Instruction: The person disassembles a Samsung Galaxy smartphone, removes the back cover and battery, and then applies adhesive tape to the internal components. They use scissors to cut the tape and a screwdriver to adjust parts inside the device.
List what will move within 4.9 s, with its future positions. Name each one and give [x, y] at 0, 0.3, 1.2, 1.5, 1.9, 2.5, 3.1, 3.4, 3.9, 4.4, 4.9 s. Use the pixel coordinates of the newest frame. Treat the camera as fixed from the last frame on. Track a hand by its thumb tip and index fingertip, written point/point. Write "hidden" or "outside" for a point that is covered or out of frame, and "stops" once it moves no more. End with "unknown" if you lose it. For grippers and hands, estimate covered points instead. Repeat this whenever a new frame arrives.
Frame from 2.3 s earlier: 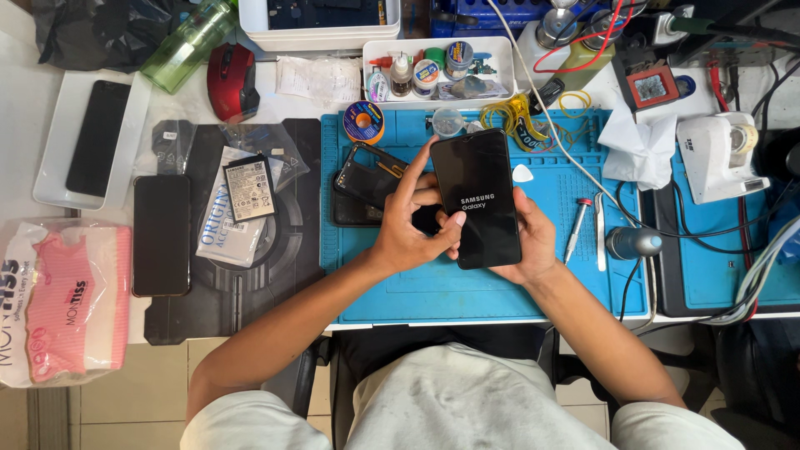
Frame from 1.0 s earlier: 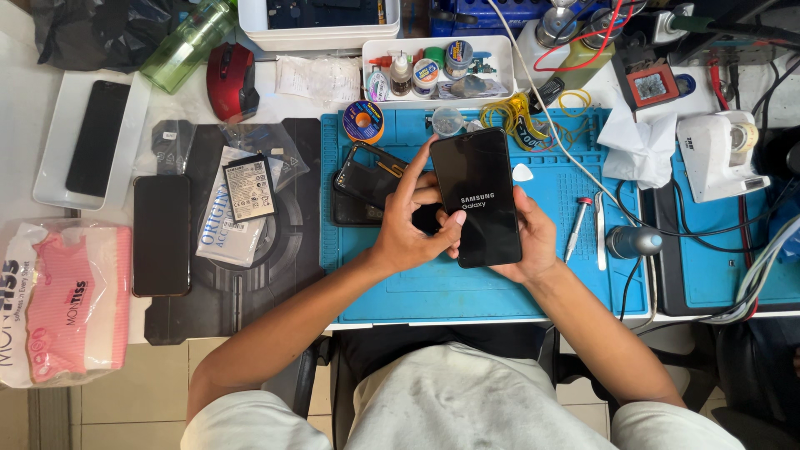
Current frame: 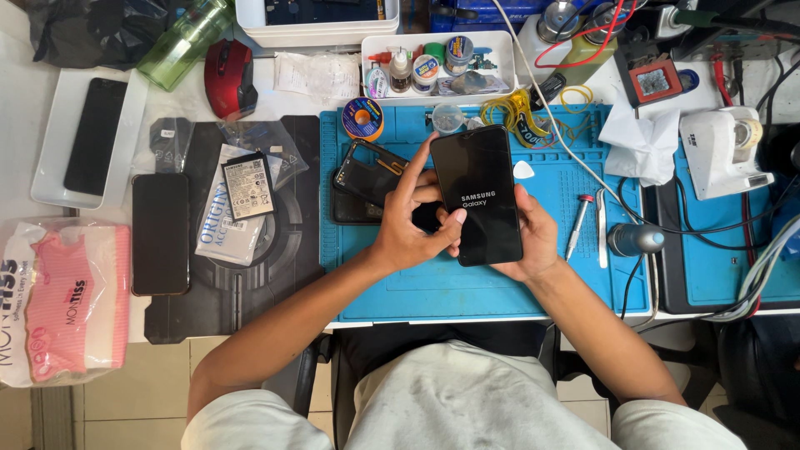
black Samsung Galaxy smartphone: [478, 196] [476, 195] [462, 184] [453, 188] [453, 205] [452, 203] [465, 213] [464, 211] [449, 195] stops
left hand: [460, 217]/[430, 135] [451, 206]/[426, 135] [455, 237]/[463, 181] [471, 223]/[467, 199] [451, 222]/[451, 194] [453, 223]/[454, 195] [468, 237]/[468, 207] [468, 238]/[467, 203] [459, 223]/[450, 193] [463, 225]/[453, 195] [465, 226]/[456, 195]
right hand: [524, 186]/[459, 190] [522, 187]/[455, 193] [452, 218]/[475, 160] [437, 230]/[474, 167] [486, 250]/[497, 172] [490, 216]/[487, 191] [490, 187]/[485, 171] [490, 186]/[482, 168] [438, 252]/[476, 172] [444, 263]/[471, 172] [445, 301]/[470, 172]

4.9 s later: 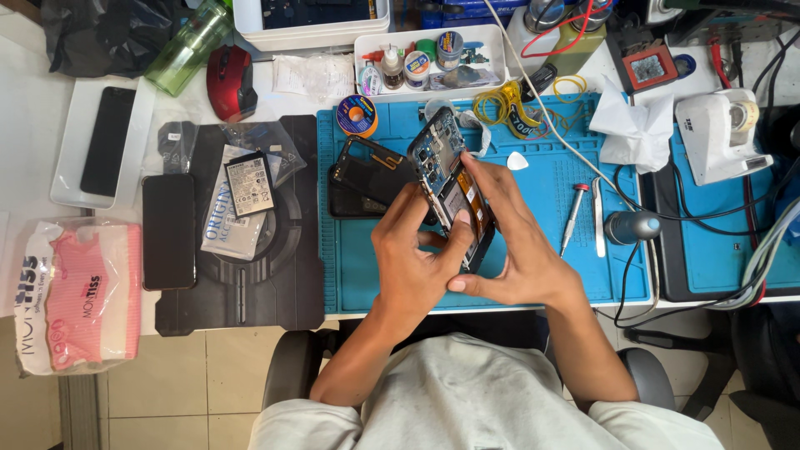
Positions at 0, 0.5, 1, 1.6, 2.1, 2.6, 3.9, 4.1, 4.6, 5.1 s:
black Samsung Galaxy smartphone: [450, 185] [463, 171] [522, 184] [507, 185] [500, 193] [502, 190] [492, 197] [490, 198] [491, 192] [500, 192]
left hand: [467, 211]/[457, 180] [503, 220]/[460, 158] [551, 252]/[499, 154] [538, 246]/[483, 154] [521, 236]/[480, 164] [505, 228]/[479, 160] [487, 224]/[468, 217] [485, 224]/[469, 217] [489, 221]/[474, 212] [495, 219]/[477, 211]
right hand: [449, 288]/[471, 155] [460, 249]/[473, 151] [548, 246]/[502, 155] [581, 191]/[501, 164] [547, 190]/[501, 174] [546, 186]/[481, 173] [538, 191]/[470, 185] [537, 193]/[471, 183] [543, 186]/[471, 179] [547, 186]/[478, 176]

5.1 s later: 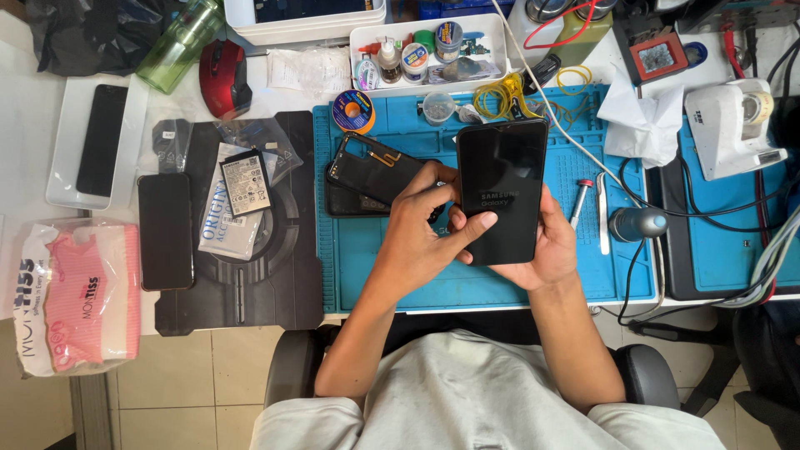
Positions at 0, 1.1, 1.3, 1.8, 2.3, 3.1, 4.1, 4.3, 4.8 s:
black Samsung Galaxy smartphone: [500, 191] [496, 196] [497, 197] [494, 197] [474, 180] [483, 190] [510, 302] stops
left hand: [495, 218]/[478, 210] [477, 191]/[475, 184] [479, 193]/[473, 186] [475, 191]/[476, 184] [456, 178]/[456, 172] [463, 196]/[460, 182] [474, 293]/[473, 291] [474, 289]/[471, 290] [477, 308]/[474, 303]
right hand: [548, 185]/[479, 175] [547, 191]/[479, 188] [549, 192]/[479, 190] [547, 192]/[480, 187] [531, 203]/[481, 190] [538, 226]/[508, 214] [575, 291]/[546, 268] [570, 287]/[541, 264] [564, 285]/[537, 270]

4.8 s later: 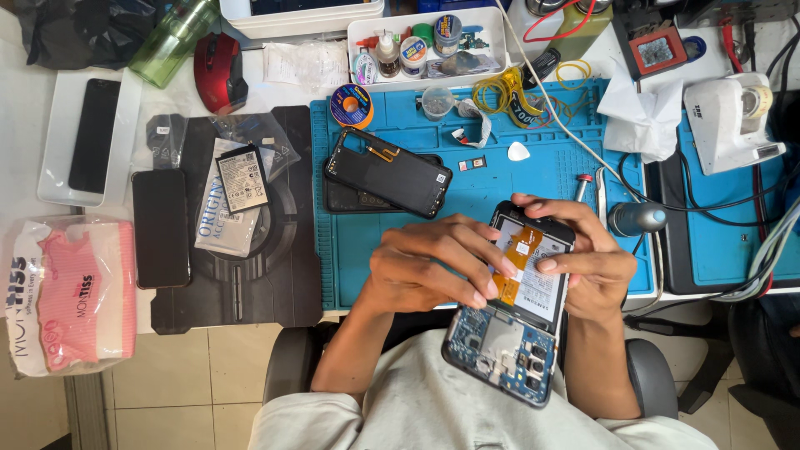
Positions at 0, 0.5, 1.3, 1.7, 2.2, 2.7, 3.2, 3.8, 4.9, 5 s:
black Samsung Galaxy smartphone: [510, 302] [537, 314] [538, 317] [528, 310] [516, 261] [488, 203] [476, 195] [479, 192] [498, 197] [499, 197]
left hand: [480, 307]/[477, 301] [514, 327]/[507, 328] [511, 324]/[503, 326] [494, 299]/[490, 307] [480, 258]/[471, 244] [461, 199]/[455, 194] [455, 181]/[450, 180] [458, 180]/[456, 172] [465, 179]/[477, 185] [466, 179]/[478, 187]
right hand: [567, 282]/[539, 268] [593, 284]/[562, 277] [568, 272]/[557, 278] [554, 277]/[546, 267] [535, 261]/[522, 238] [533, 233]/[503, 220] [522, 224]/[492, 218] [520, 219]/[493, 219] [533, 222]/[509, 213] [535, 223]/[510, 216]

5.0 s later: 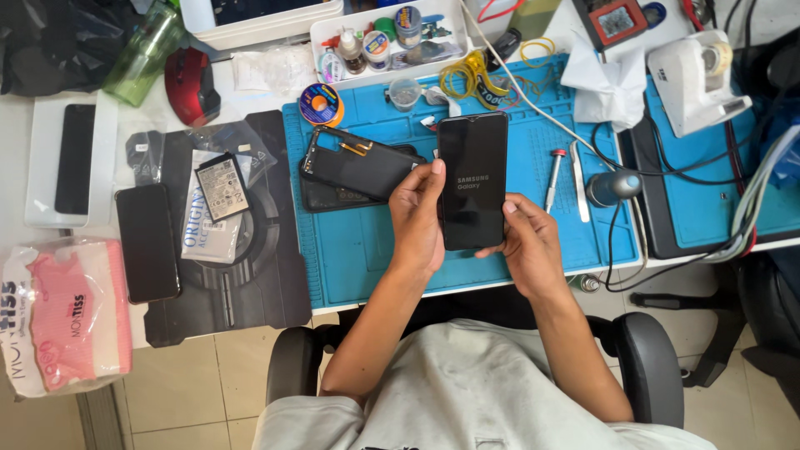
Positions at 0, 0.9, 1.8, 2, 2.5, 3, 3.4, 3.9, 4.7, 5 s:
black Samsung Galaxy smartphone: [472, 181] [470, 191] [483, 198] [485, 195] [517, 189] [532, 192] [531, 190] [518, 177] [514, 166] [516, 167]
white charging cable: [555, 122] [555, 122] [555, 122] [555, 122] [555, 122] [581, 292] [581, 284] [617, 274] [579, 324] [560, 296]
left hand: [437, 167]/[450, 173] [438, 177]/[452, 182] [447, 183]/[456, 191] [453, 191]/[462, 184] [485, 183]/[500, 164] [496, 186]/[508, 167] [492, 189]/[504, 170] [483, 180]/[490, 155] [476, 186]/[482, 147] [471, 191]/[480, 150]
right hand: [511, 204]/[486, 199] [512, 211]/[493, 216] [518, 225]/[500, 219] [521, 225]/[502, 217] [660, 273]/[638, 256] [557, 340]/[553, 320] [547, 311]/[560, 317] [615, 306]/[628, 304] [534, 351]/[525, 333] [530, 317]/[529, 305]

